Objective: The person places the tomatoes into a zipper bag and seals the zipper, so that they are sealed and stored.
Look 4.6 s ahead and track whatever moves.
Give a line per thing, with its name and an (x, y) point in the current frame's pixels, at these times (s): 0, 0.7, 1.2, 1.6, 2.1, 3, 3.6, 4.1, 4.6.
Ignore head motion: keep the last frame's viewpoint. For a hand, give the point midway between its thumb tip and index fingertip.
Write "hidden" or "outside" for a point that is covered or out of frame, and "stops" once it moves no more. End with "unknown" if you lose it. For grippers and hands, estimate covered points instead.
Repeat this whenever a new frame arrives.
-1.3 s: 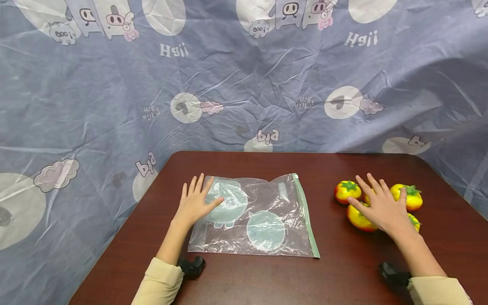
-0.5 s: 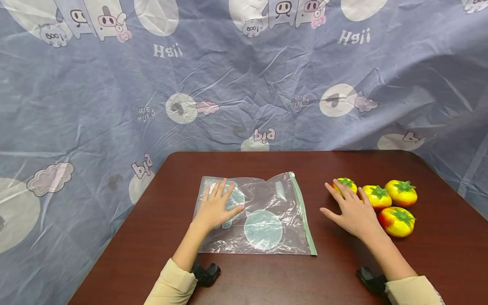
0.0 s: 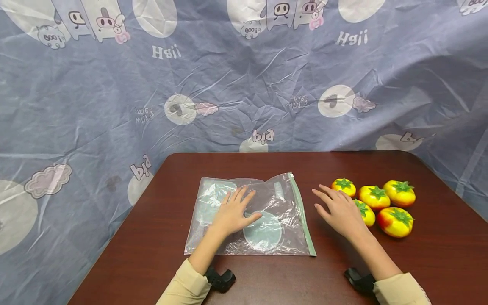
left hand: (264, 203) (282, 205) (292, 206) (298, 207) (302, 209) (290, 207) stops
right hand: (320, 199) (313, 206) (310, 208) (305, 207) (297, 213) (293, 215) (294, 217) (299, 214) (306, 210)

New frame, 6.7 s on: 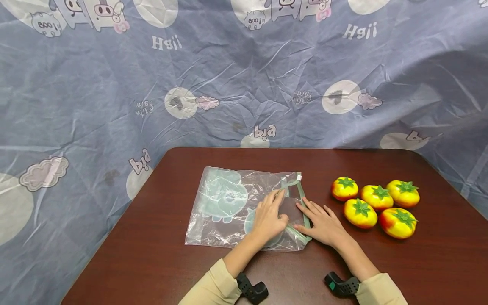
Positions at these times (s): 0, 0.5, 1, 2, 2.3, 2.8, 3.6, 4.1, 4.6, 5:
right hand: (301, 216) (305, 213) (305, 213) (305, 212) (307, 208) (331, 205) (392, 206) (398, 210) stops

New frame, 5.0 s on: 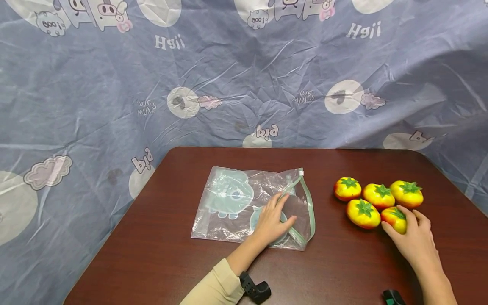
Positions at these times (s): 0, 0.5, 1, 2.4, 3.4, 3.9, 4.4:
yellow-red tomato: (398, 221) (405, 216) (398, 206) (355, 206) (318, 198) (313, 192) (303, 196)
right hand: (399, 213) (412, 211) (403, 205) (359, 207) (322, 199) (316, 192) (306, 197)

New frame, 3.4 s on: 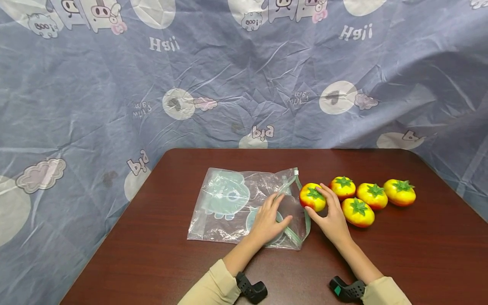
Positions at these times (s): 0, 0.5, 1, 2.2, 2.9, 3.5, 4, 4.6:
yellow-red tomato: (313, 197) (308, 192) (298, 195) (292, 196) (286, 194) (280, 195) (276, 194) (273, 191)
right hand: (317, 199) (311, 192) (302, 196) (303, 196) (297, 197) (295, 198) (296, 197) (298, 195)

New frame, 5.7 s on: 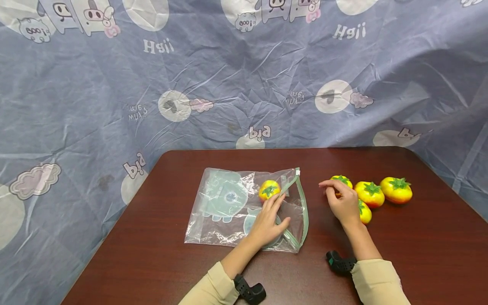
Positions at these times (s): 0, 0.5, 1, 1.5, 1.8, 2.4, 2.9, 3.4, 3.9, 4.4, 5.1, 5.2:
right hand: (331, 185) (361, 184) (396, 190) (407, 195) (410, 190) (406, 186) (408, 187) (401, 191) (403, 195) (408, 193) stops

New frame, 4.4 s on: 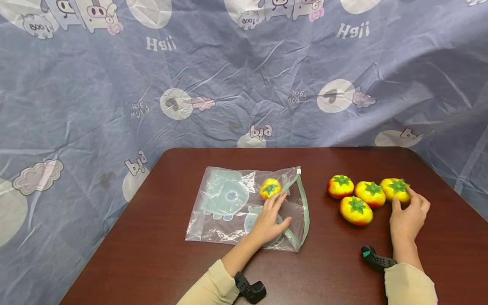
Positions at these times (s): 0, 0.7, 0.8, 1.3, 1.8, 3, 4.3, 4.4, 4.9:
yellow-red tomato: (396, 190) (396, 191) (397, 192) (400, 192) (401, 188) (376, 177) (318, 183) (314, 185) (301, 192)
right hand: (410, 193) (409, 194) (410, 193) (413, 188) (414, 180) (387, 168) (325, 176) (321, 178) (308, 185)

